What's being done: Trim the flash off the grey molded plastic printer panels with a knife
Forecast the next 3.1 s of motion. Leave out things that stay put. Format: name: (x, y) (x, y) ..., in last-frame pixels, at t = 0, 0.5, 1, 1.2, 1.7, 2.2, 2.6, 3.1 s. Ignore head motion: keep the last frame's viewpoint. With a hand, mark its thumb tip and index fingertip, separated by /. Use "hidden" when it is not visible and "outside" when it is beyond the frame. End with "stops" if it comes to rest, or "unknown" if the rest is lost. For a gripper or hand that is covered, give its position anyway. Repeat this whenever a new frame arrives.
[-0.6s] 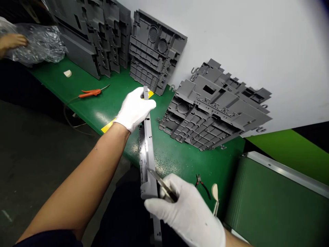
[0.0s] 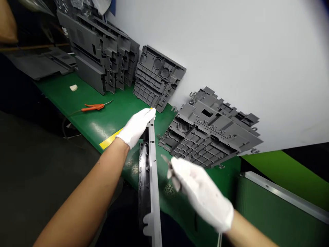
grey molded plastic printer panel: (150, 180) (149, 170) (152, 172) stops
metal trimming knife: (170, 165) (159, 128) (162, 130) (163, 130) (164, 130) (163, 130) (162, 133) (160, 142)
right hand: (169, 161)/(174, 180) (159, 127)/(172, 137) (163, 131)/(177, 140) (165, 132)/(177, 139) (166, 133)/(178, 140) (166, 133)/(179, 141) (165, 134)/(178, 143) (162, 141)/(178, 151)

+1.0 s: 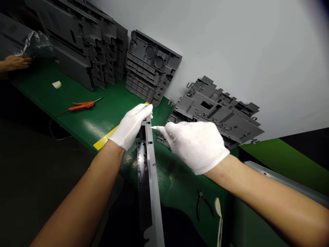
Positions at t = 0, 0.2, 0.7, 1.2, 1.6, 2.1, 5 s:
grey molded plastic printer panel: (150, 178) (150, 176) (151, 177) (151, 178) (151, 179) (150, 179) (47, 148)
metal trimming knife: (159, 129) (160, 129) (161, 128) (160, 129) (159, 132) (157, 143) (39, 119)
right hand: (160, 131)/(176, 139) (162, 131)/(177, 138) (163, 132)/(178, 139) (164, 132)/(178, 140) (162, 134)/(178, 142) (160, 142)/(179, 152) (25, 121)/(60, 130)

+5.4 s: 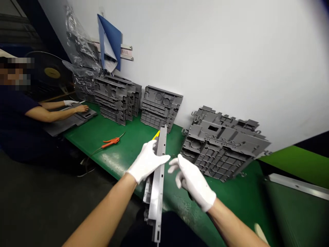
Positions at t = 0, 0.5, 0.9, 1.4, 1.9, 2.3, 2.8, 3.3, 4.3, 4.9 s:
grey molded plastic printer panel: (158, 184) (160, 183) (159, 183) (161, 180) (160, 179) (160, 179) (162, 179) (162, 179) (163, 178) (159, 182)
metal trimming knife: (176, 165) (190, 214) (171, 201) (173, 204) (172, 208) (173, 204) (174, 205) (175, 209) (177, 190) (180, 164)
left hand: (168, 158)/(162, 145) (164, 151)/(161, 147) (161, 154)/(157, 146) (163, 154)/(159, 147) (162, 154)/(159, 147) (163, 154)/(160, 146) (164, 154)/(161, 146) (164, 155)/(160, 146) (165, 154)/(162, 146) (159, 127)/(161, 128)
right hand: (180, 156)/(170, 165) (192, 207)/(202, 234) (175, 200)/(188, 217) (179, 205)/(190, 216) (179, 208)/(190, 219) (183, 205)/(190, 215) (184, 207)/(191, 216) (182, 213)/(193, 219) (169, 195)/(184, 208) (180, 163)/(183, 177)

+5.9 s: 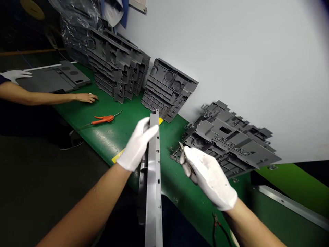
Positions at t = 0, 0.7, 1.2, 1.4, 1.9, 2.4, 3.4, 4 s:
grey molded plastic printer panel: (153, 180) (154, 171) stops
metal trimming knife: (184, 151) (167, 120) (166, 121) (166, 121) (167, 120) (167, 120) (166, 121) (168, 115)
left hand: (160, 126)/(156, 116) (165, 104)/(165, 116) stops
right hand: (185, 151)/(183, 166) (168, 118)/(174, 129) (167, 121)/(174, 128) (167, 121)/(174, 128) (166, 120)/(174, 127) (167, 121)/(174, 127) (166, 120)/(174, 127) (167, 113)/(173, 126)

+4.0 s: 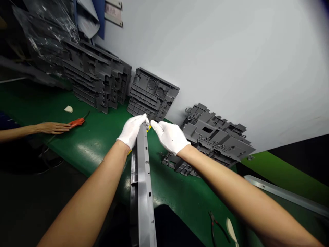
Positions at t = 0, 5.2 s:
grey molded plastic printer panel: (143, 184) (117, 102)
grey molded plastic printer panel: (204, 148) (185, 185)
metal trimming knife: (152, 125) (217, 188)
left hand: (149, 115)/(149, 124) (191, 174)/(188, 172)
right hand: (151, 123)/(159, 135) (215, 233)/(215, 215)

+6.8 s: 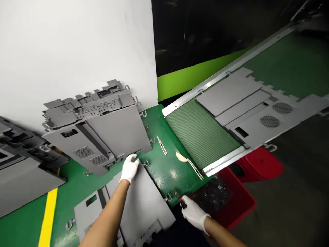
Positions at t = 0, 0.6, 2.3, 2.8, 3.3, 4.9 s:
grey molded plastic printer panel: (126, 213) (130, 210) (130, 212) (129, 213) hidden (135, 204)
red and black flush cutters: hidden (175, 206) (174, 198) (174, 199) (173, 198) (192, 207)
left hand: (139, 158)/(138, 155) (177, 190)/(167, 194) (175, 191)/(171, 195) (174, 190)/(169, 194) unknown

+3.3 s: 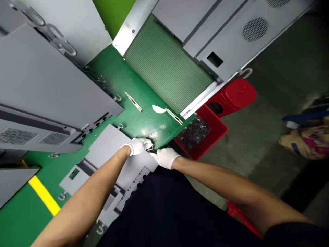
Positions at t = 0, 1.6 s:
red and black flush cutters: (153, 152) (171, 153)
right hand: (151, 155)/(158, 156) (169, 158)/(169, 161)

